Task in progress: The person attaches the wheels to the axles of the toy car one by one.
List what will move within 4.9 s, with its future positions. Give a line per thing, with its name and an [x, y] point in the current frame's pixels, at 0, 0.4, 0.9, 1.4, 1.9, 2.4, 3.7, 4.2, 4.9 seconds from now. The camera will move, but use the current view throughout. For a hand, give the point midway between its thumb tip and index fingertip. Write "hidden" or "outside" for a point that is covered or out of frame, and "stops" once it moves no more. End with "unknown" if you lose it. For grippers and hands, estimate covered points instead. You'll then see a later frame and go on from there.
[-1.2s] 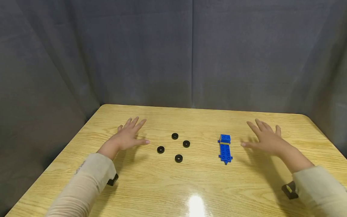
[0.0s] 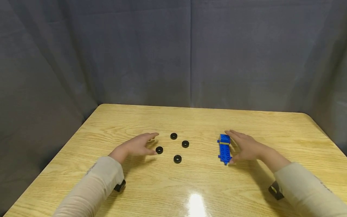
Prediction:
blue toy car body: [224, 149] [224, 149] [224, 149] [224, 149] [225, 150] [225, 146] [220, 145] [218, 145] [215, 146]
black toy wheel: [159, 150] [159, 150] [159, 150] [159, 150] [159, 150] [161, 148] [180, 152] [190, 152] [198, 153]
left hand: [160, 140] [161, 144] [162, 147] [162, 147] [163, 148] [164, 147] [182, 150] [191, 151] [198, 150]
right hand: [224, 144] [222, 145] [222, 146] [222, 146] [223, 147] [223, 143] [220, 142] [218, 142] [215, 142]

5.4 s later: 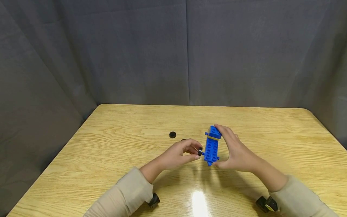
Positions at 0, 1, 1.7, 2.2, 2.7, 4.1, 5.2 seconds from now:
black toy wheel: [200, 151] [200, 151] [200, 150] [201, 152] [201, 154] [203, 157] [206, 159]
left hand: [200, 149] [200, 149] [200, 149] [201, 152] [201, 154] [203, 155] [190, 153]

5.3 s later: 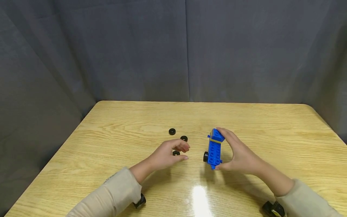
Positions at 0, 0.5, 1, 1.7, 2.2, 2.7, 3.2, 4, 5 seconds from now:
blue toy car body: [215, 148] [215, 148] [215, 149] [214, 149] [215, 150] [214, 149] [213, 150] [211, 153] [209, 156]
black toy wheel: [205, 157] [206, 156] [205, 157] [205, 158] [206, 158] [205, 157] [204, 158] [202, 161] [200, 165]
black toy wheel: [176, 153] [176, 153] [176, 153] [176, 155] [176, 155] [178, 148] [186, 145] [195, 143] [199, 141]
left hand: [188, 151] [184, 153] [178, 151] [179, 154] [178, 155] [180, 148] [187, 144] [195, 142] [200, 140]

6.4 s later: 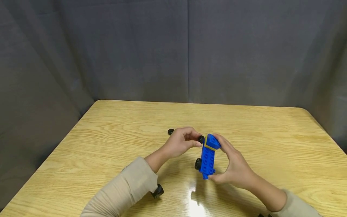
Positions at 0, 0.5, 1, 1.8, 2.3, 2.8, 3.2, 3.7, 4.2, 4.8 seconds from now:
blue toy car body: [209, 156] [207, 154] [208, 155] [211, 150] [211, 149] [208, 150] [207, 151] [205, 155] [203, 160] [203, 159]
black toy wheel: [198, 164] [196, 162] [198, 163] [199, 159] [199, 155] [194, 152] [191, 149] [189, 151] [189, 151] [193, 144]
black toy wheel: [201, 139] [201, 139] [202, 140] [205, 136] [207, 135] [208, 137] [209, 139] [208, 145] [209, 152] hidden
left hand: [200, 140] [201, 140] [202, 139] [200, 141] [205, 149] [201, 149] [199, 149] [196, 151] [194, 153] [196, 144]
right hand: [208, 152] [206, 150] [208, 151] [209, 148] [210, 145] [213, 143] [215, 141] [213, 144] [213, 153] [211, 156]

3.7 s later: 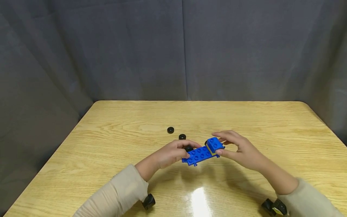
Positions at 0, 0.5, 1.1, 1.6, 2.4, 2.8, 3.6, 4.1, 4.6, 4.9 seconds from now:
blue toy car body: [204, 153] [202, 157] [202, 156] [206, 158] [210, 148] [212, 141] [211, 136] [211, 135] [213, 134] [214, 133]
black toy wheel: [189, 149] [188, 149] [192, 142] [199, 143] [206, 135] [212, 128] [212, 124] [212, 124] [215, 123] [216, 122]
left hand: [195, 149] [194, 151] [195, 142] [194, 142] [177, 130] [171, 126] [172, 128] [173, 130] stops
right hand: [212, 141] [212, 150] [210, 154] [213, 160] [213, 151] [213, 146] [211, 139] [211, 139] [212, 138] [214, 137]

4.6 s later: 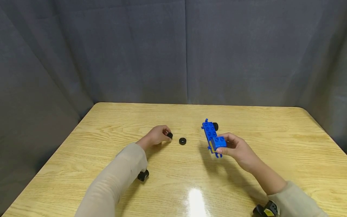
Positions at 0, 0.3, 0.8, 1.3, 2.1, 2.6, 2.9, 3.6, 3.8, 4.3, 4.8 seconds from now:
black toy wheel: [170, 136] [171, 136] [180, 141] [188, 143] [199, 147] [203, 147] stops
left hand: [172, 135] [173, 135] [181, 140] [188, 143] [199, 145] [202, 145] [203, 144] [204, 145] [204, 145] [204, 146] [203, 149]

